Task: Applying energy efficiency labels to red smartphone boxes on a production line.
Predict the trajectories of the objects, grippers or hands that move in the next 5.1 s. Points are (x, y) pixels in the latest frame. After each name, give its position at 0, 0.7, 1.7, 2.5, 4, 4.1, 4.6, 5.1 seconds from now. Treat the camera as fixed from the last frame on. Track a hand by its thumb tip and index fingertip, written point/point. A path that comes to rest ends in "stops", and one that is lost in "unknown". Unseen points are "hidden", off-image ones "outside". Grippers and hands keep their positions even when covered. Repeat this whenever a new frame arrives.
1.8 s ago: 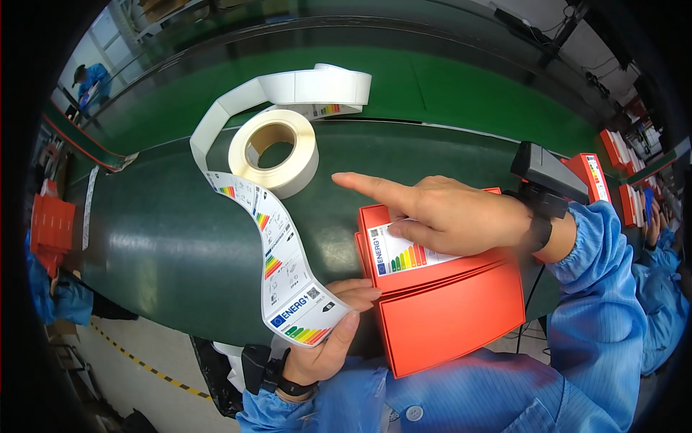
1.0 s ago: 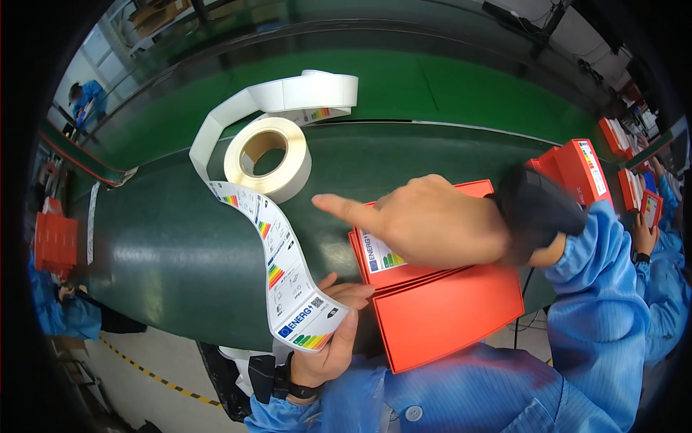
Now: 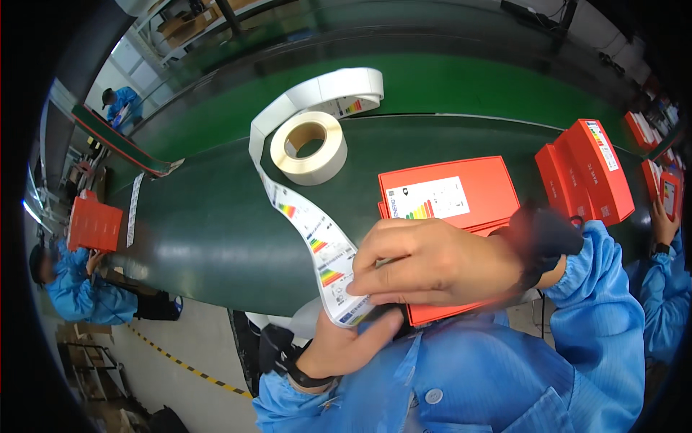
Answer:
strip of energy labels: (322, 247) (321, 245) (322, 254) (337, 247) hidden hidden (354, 235) (270, 220)
red smartphone box: (449, 196) (449, 196) (449, 196) (449, 196) (454, 179) (457, 179) (506, 159) (542, 172)
red smartphone box: (454, 306) (454, 306) (454, 306) (454, 306) (473, 243) (476, 246) (487, 220) (510, 199)
energy label sticker: (427, 201) (427, 201) (427, 201) (427, 201) hidden hidden (488, 145) (529, 155)
energy label sticker: (357, 314) (354, 305) (443, 284) (444, 288) hidden hidden (443, 190) (488, 173)
energy label sticker: (338, 281) (327, 254) (333, 316) (353, 325) hidden hidden hidden hidden
energy label sticker: (322, 244) (301, 229) (321, 269) (344, 278) hidden hidden hidden hidden
left hand: (387, 310)/(379, 266) (318, 270)/(353, 242) (377, 322)/(388, 312) (389, 320)/(405, 312) (400, 251)/(380, 208) (409, 257)/(391, 212) (413, 243)/(395, 178) (307, 244)/(286, 199)
right hand: (384, 303)/(355, 284) (400, 317)/(385, 305) (434, 257)/(381, 224) (441, 263)/(379, 228) (495, 202)/(486, 187) (504, 203)/(491, 193) (551, 204)/(536, 196) (566, 213)/(558, 205)

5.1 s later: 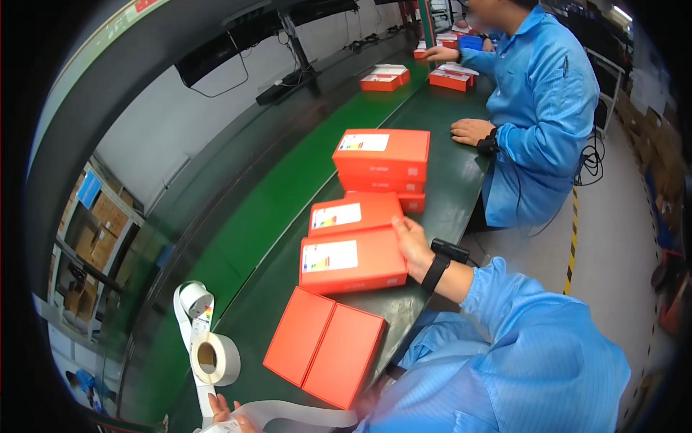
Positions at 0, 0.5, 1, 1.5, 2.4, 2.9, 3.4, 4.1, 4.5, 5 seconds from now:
strip of energy labels: (214, 417) (192, 408) (216, 398) (245, 419) (237, 413) (207, 419) (249, 400) stops
red smartphone box: (355, 214) (383, 190) (373, 189) stops
red smartphone box: (353, 260) (365, 227) (263, 286) stops
energy label sticker: (336, 215) (366, 186) (361, 189) stops
energy label sticker: (330, 257) (349, 216) stops
energy label sticker: hidden (182, 411) (224, 409) (283, 429) (272, 423) (264, 355) (274, 360) stops
energy label sticker: hidden hidden (201, 395) (269, 423) (250, 415) (221, 425) (282, 411) stops
left hand: (238, 416)/(213, 402) (198, 414)/(207, 408) (256, 418)/(256, 398) (290, 423)/(284, 402) (249, 415)/(255, 395) (243, 419)/(243, 406) (295, 398)/(299, 390) stops
right hand: (395, 217)/(386, 219) (407, 200)/(419, 199) (272, 326)/(257, 321) (281, 418)/(265, 418) (282, 412)/(267, 412) (268, 343)/(238, 345) (278, 354)/(244, 360) (277, 352)/(245, 359) (278, 351)/(246, 360) (286, 358)/(255, 366)

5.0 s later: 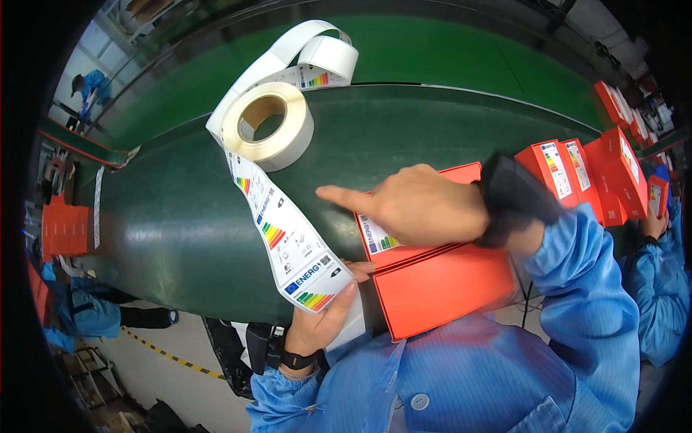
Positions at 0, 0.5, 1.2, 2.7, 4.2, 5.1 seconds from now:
strip of energy labels: (281, 233) (286, 226) (263, 267) (239, 201) (312, 196) (269, 236)
energy label sticker: (389, 232) (405, 225) stops
energy label sticker: (317, 286) (320, 280) (332, 341) (425, 307) (417, 308) (417, 289)
left hand: (354, 282)/(364, 278) (355, 282)/(362, 277) (294, 307)/(308, 267) (276, 244)/(288, 241) (395, 309)/(377, 286) (382, 292)/(361, 273)
right hand: (385, 223)/(331, 193) (409, 193)/(400, 155) (337, 311)/(309, 299) (418, 288)/(356, 261) (414, 292)/(356, 264) (478, 223)/(483, 193)

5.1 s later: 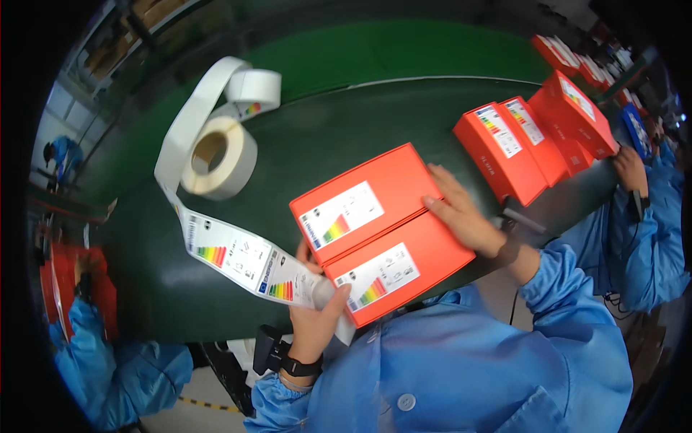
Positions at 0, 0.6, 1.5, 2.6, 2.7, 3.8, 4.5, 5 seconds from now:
strip of energy labels: (229, 251) (194, 225) (200, 221) (243, 161) (235, 161) (222, 168) stops
red smartphone box: (365, 202) (500, 103) (566, 117) stops
red smartphone box: (400, 265) (472, 176) (524, 144) (546, 135) stops
energy label sticker: (341, 214) (480, 92) (558, 99) stops
energy label sticker: (376, 277) (444, 164) (518, 120) (546, 112) stops
left hand: (344, 287)/(319, 272) (230, 244)/(251, 239) (240, 236)/(251, 231) (257, 208)/(269, 211) (251, 209)/(266, 210) (239, 207)/(250, 196) stops
right hand: (425, 201)/(428, 173) (549, 158)/(530, 147) (558, 173)/(566, 149) (334, 320)/(287, 310) (329, 412)/(272, 403) outside (476, 311)/outside unknown

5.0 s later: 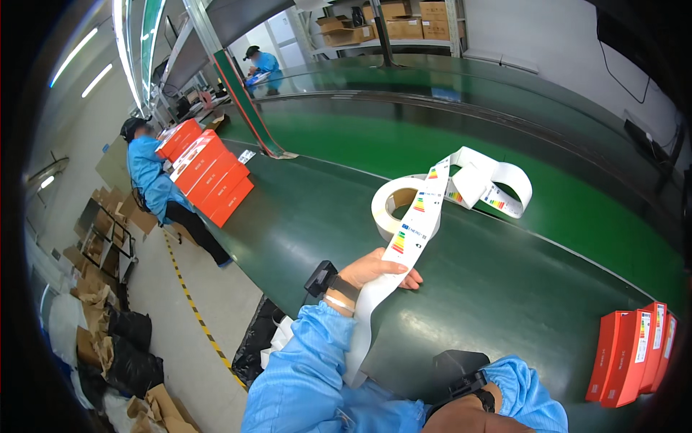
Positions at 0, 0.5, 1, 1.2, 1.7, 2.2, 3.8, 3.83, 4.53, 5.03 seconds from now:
strip of energy labels: (415, 229) (415, 226) (422, 227) (422, 226) (422, 226) (416, 229) (318, 4) outside (385, 291) (354, 281)
left hand: (405, 268)/(416, 261) (406, 266)/(418, 260) (412, 267)/(421, 259) (410, 266)/(419, 257) (410, 265)/(419, 256) (407, 272)/(415, 271) (168, 69)/(188, 66) (146, 97)/(173, 86) (225, 377)/(221, 370) (228, 335)/(223, 326)
right hand: outside outside (459, 271)/(458, 286) (462, 266)/(462, 274) (476, 259)/(471, 283) (475, 261)/(471, 284) (461, 254)/(453, 260) (461, 255)/(453, 260) (513, 241)/(471, 232) (466, 197)/(460, 187)

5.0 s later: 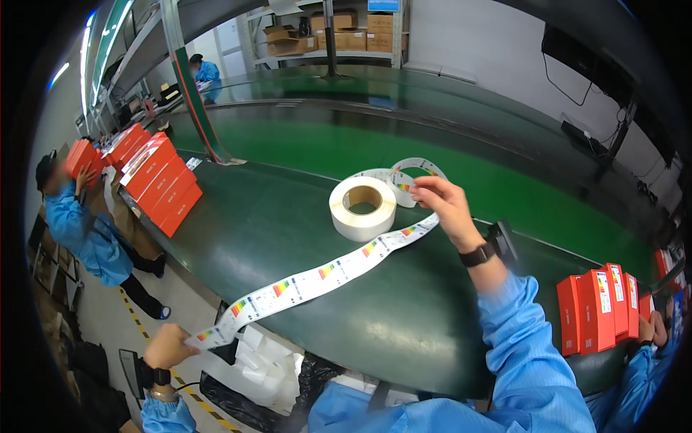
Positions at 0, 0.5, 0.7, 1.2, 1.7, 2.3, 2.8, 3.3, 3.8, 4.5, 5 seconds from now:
strip of energy labels: (324, 276) (345, 289) (336, 277) (339, 291) (338, 291) (393, 260) (385, 278) (392, 266) (377, 283) (307, 246) (293, 260)
left hand: (197, 354)/(189, 344) (223, 375)/(219, 366) (221, 364)/(218, 356) (258, 357)/(247, 315) (278, 345)/(270, 314) (371, 304)/(360, 258) (361, 301)/(367, 290) (348, 312)/(347, 296) (293, 324)/(308, 317) (73, 188)/(83, 166) (131, 256)/(143, 238)
right hand: (422, 190)/(416, 182) (381, 174)/(375, 168) (380, 134)/(383, 132) (357, 232)/(348, 207) (341, 179)/(342, 174) (549, 190)/(543, 170) (409, 222)/(387, 200) (473, 205)/(463, 192) (499, 208)/(498, 199) (472, 208)/(474, 208) (463, 174)/(460, 194)

